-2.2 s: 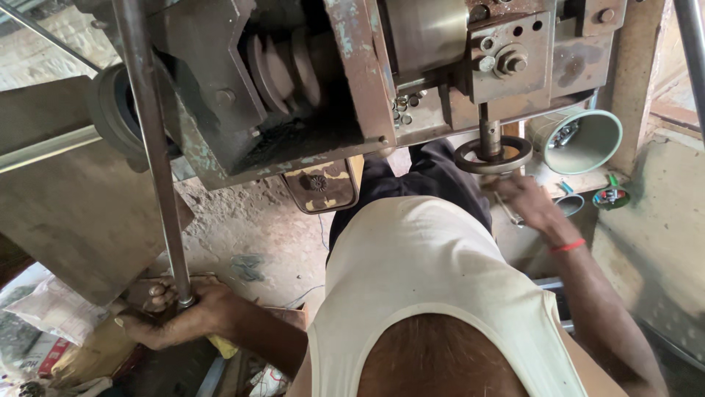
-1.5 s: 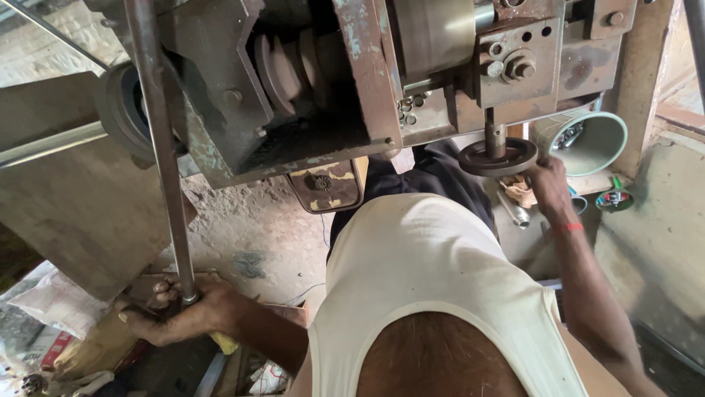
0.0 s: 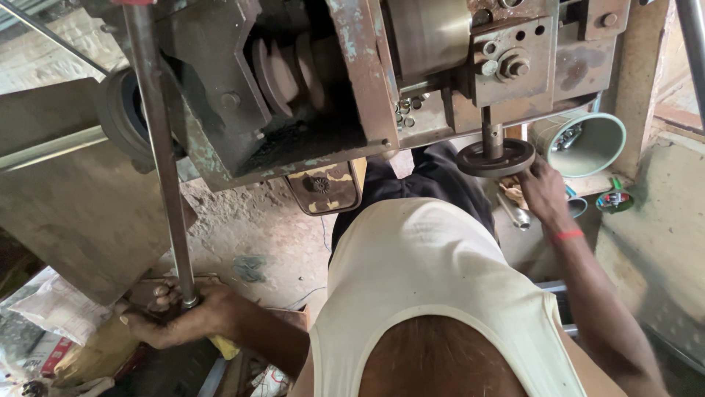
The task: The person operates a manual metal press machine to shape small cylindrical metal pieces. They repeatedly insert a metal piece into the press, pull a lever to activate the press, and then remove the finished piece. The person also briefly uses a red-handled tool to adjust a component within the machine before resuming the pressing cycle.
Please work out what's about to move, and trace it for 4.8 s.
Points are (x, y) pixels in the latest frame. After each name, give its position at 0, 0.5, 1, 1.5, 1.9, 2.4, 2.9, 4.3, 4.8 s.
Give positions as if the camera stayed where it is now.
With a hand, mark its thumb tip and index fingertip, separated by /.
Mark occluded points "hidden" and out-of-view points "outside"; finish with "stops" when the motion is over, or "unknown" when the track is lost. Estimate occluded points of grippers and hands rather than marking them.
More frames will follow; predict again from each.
left hand: (181, 281)/(138, 328) (186, 294)/(133, 331) (196, 290)/(129, 316) (144, 326)/(121, 306) (136, 324)/(123, 299) (182, 280)/(143, 322) (190, 295)/(133, 331) (193, 303)/(139, 334) (178, 274)/(138, 320)
right hand: (519, 168)/(519, 161) (486, 164)/(476, 157) (466, 176)/(462, 179) (558, 143)/(516, 160) (540, 152)/(513, 169) (507, 181)/(497, 177) (465, 174)/(463, 161) (478, 170)/(480, 171) (465, 182)/(463, 170)

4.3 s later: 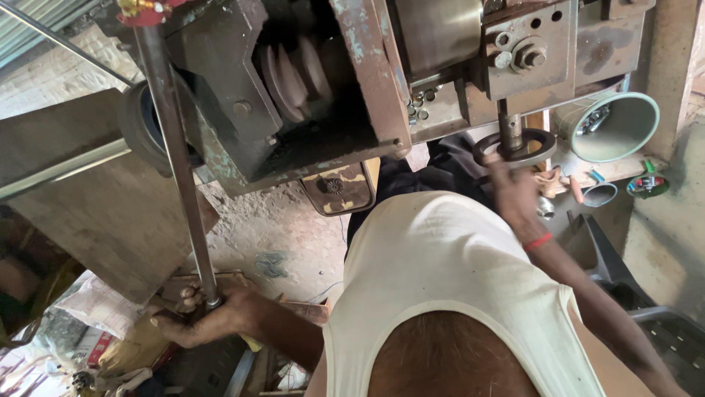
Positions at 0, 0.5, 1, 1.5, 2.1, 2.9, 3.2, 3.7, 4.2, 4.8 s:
left hand: (210, 301)/(161, 330) (195, 273)/(159, 318) (157, 322)/(146, 302) (160, 322)/(139, 320) (185, 315)/(158, 313) (199, 282)/(164, 319) (169, 322)/(147, 313) (193, 273)/(156, 316) (178, 335)/(150, 319) (174, 317)/(144, 324)
right hand: (494, 161)/(496, 161) (480, 173)/(479, 161) (502, 176)/(498, 175) (550, 146)/(526, 156) (548, 144)/(530, 172) (518, 158)/(517, 147) (497, 180)/(497, 181) (537, 155)/(520, 162) (579, 127)/(534, 142) (528, 148)/(516, 153)

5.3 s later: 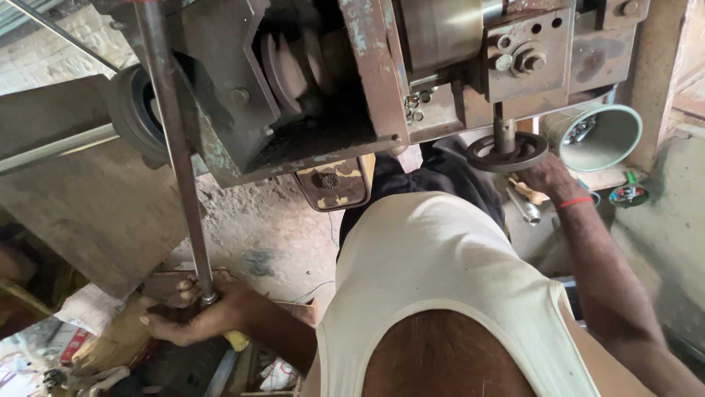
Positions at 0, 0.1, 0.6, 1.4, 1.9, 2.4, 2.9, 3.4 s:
left hand: (196, 271)/(154, 316) (189, 274)/(142, 321) (157, 316)/(125, 325) (145, 321)/(131, 297) (160, 333)/(125, 316) (145, 316)/(123, 310) (187, 279)/(141, 309) (143, 319)/(129, 296)
right hand: (503, 162)/(493, 154) (485, 161)/(482, 155) (478, 173)/(478, 169) (550, 141)/(519, 161) (523, 175)/(515, 170) (474, 172)/(467, 157) (488, 170)/(480, 178) (568, 132)/(527, 143)

